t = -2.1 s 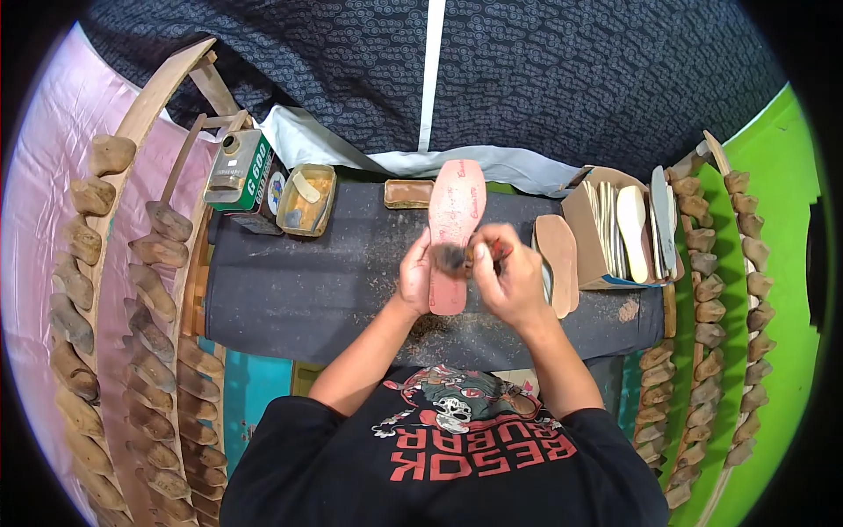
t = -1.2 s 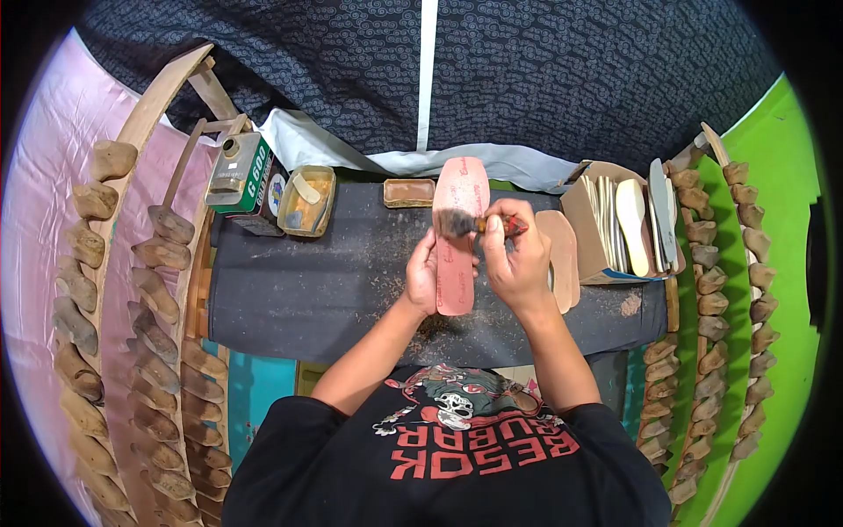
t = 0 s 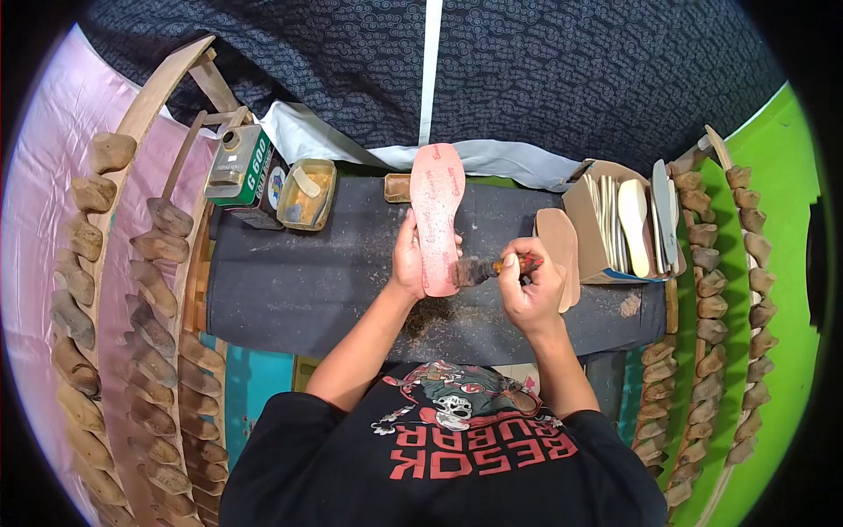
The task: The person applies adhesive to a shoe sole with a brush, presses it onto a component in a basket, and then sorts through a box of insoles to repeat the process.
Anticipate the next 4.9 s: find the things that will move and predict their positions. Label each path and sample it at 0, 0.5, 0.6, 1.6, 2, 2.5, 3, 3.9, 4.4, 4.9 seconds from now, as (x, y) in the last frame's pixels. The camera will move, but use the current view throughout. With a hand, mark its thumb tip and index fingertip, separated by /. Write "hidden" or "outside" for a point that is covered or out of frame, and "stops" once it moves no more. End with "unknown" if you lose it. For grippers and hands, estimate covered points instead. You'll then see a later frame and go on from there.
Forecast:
pink printed insole: (436, 220) (448, 226) (452, 227) (453, 236) (453, 236) (455, 241) (455, 245) (448, 241) (447, 239) (453, 247)
glue brush: (494, 267) (493, 249) (484, 249) (508, 204) (499, 205) (512, 173) (494, 189) (491, 203) (492, 227) (517, 186)
left hand: (407, 211)/(446, 216) (420, 215)/(451, 211) (424, 217)/(457, 213) (423, 224)/(460, 234) (426, 223)/(463, 231) (429, 230)/(465, 240) (429, 233)/(464, 240) (422, 230)/(460, 240) (419, 228)/(458, 235) (426, 235)/(464, 249)
right hand: (502, 256)/(505, 255) (509, 240)/(511, 239) (499, 239)/(500, 237) (518, 199)/(523, 195) (509, 202)/(514, 195) (520, 168)/(526, 163) (502, 189)/(504, 178) (499, 206)/(503, 195) (502, 221)/(507, 214) (538, 176)/(541, 173)

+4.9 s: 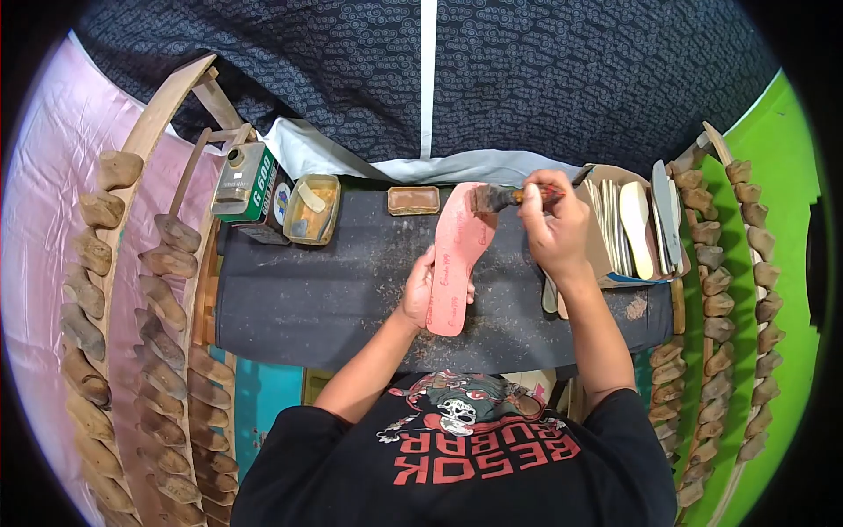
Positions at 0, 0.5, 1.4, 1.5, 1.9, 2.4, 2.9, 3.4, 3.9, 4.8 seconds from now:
pink printed insole: (456, 258) (454, 258) (403, 283) (392, 287) (363, 297) (428, 305) (455, 301) (468, 280) (412, 350) (335, 498)
glue brush: (514, 196) (507, 184) (457, 196) (448, 195) (441, 198) stops
left hand: (428, 247)/(466, 260) (429, 248)/(464, 255) (378, 279)/(410, 276) (367, 285)/(399, 280) (338, 295)/(371, 289) (408, 288)/(439, 310) (431, 278)/(464, 299) (412, 288)/(443, 285) (354, 381)/(375, 362) outside/(325, 517)
right hand: (534, 185)/(537, 182) (517, 178)/(521, 174) (471, 186)/(467, 189) (464, 186)/(459, 190) (458, 190)/(456, 196) (490, 240)/(443, 246) (508, 250)/(479, 255) (509, 233)/(485, 236) (449, 281)/(420, 301) (323, 457)/(332, 467)

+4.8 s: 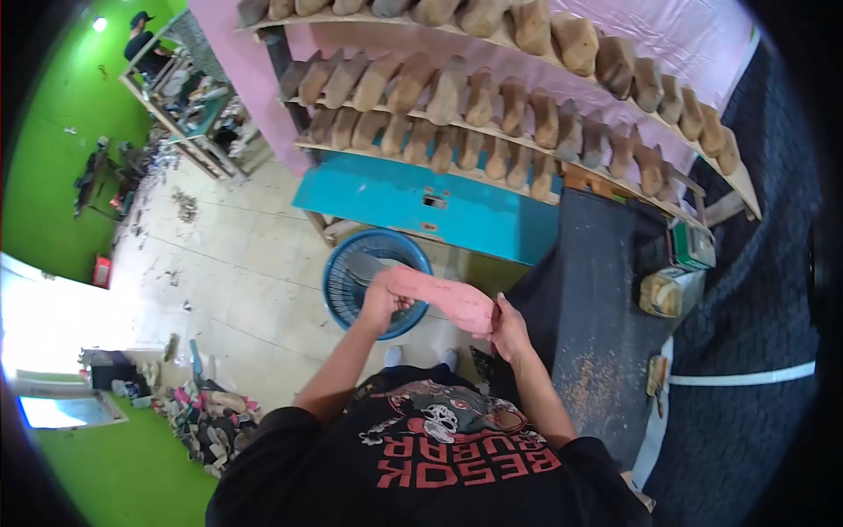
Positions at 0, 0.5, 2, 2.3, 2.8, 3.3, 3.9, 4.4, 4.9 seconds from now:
pink printed insole: (443, 295) (396, 324) (375, 270) (377, 266) stops
left hand: (391, 269)/(413, 276) (344, 319)/(358, 318) (354, 259)/(349, 261) (359, 268)/(350, 252) (366, 295)/(364, 262) (367, 293)/(363, 262) (349, 318)/(350, 291) (335, 328)/(341, 313) (345, 303)/(347, 297)
right hand: (501, 295)/(481, 299) (446, 305)/(437, 314) (400, 282)/(391, 272) (398, 281)/(394, 271) (390, 293)/(391, 275) (389, 295)/(390, 273) (405, 335)/(402, 311) (416, 336)/(428, 327) (408, 418)/(421, 419)

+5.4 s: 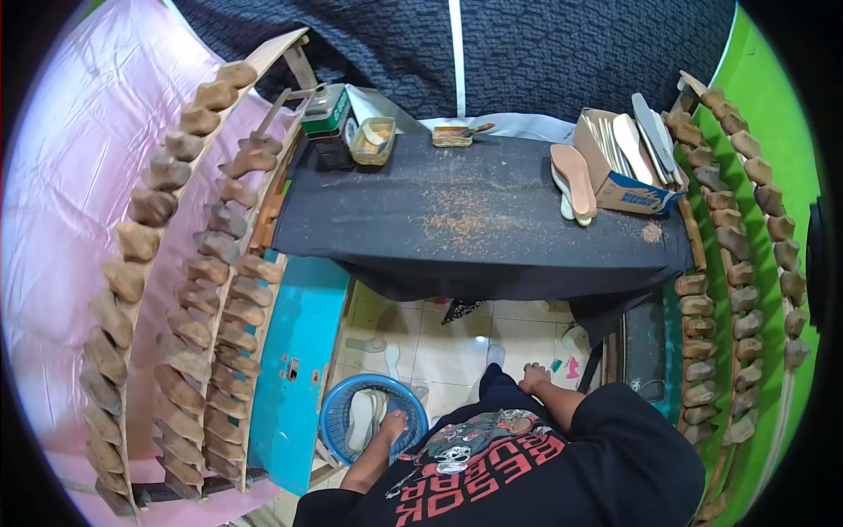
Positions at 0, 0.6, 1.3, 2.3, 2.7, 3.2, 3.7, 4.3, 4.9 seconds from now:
glue brush: (473, 130) (473, 130) (473, 130) (473, 130) (473, 130) (473, 130) (473, 130) (472, 128) (494, 99)
tan insole: (576, 179) (576, 179) (576, 179) (575, 173) (559, 150) (521, 169) (464, 179) (462, 184) (475, 168)
left hand: (406, 413)/(408, 418) (454, 311)/(459, 310) (462, 204)/(469, 205) (562, 169)/(557, 162) (541, 135)/(547, 141) (501, 142)/(526, 151) (442, 153)/(474, 155) (439, 159)/(470, 158) (452, 140)/(484, 142)
right hand: (521, 384)/(526, 371) (505, 286)/(493, 286) (517, 207)/(512, 201) (573, 184)/(582, 161) (566, 161)/(571, 141) (524, 162)/(531, 151) (481, 128)/(482, 139) (473, 118)/(472, 125) (506, 89)/(500, 94)

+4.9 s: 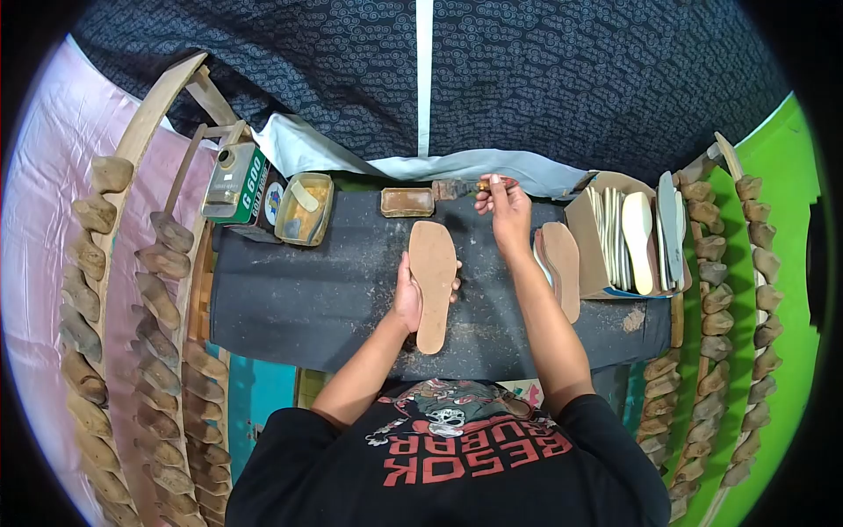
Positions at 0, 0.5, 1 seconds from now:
glue brush: (472, 186) (468, 232) (468, 258)
tan insole: (433, 285) (446, 286) (449, 293)
left hand: (404, 251)/(450, 252) (419, 248)/(463, 254) (424, 255)/(470, 266)
right hand: (494, 177)/(482, 180) (476, 224)/(474, 223) (471, 260)/(474, 253)

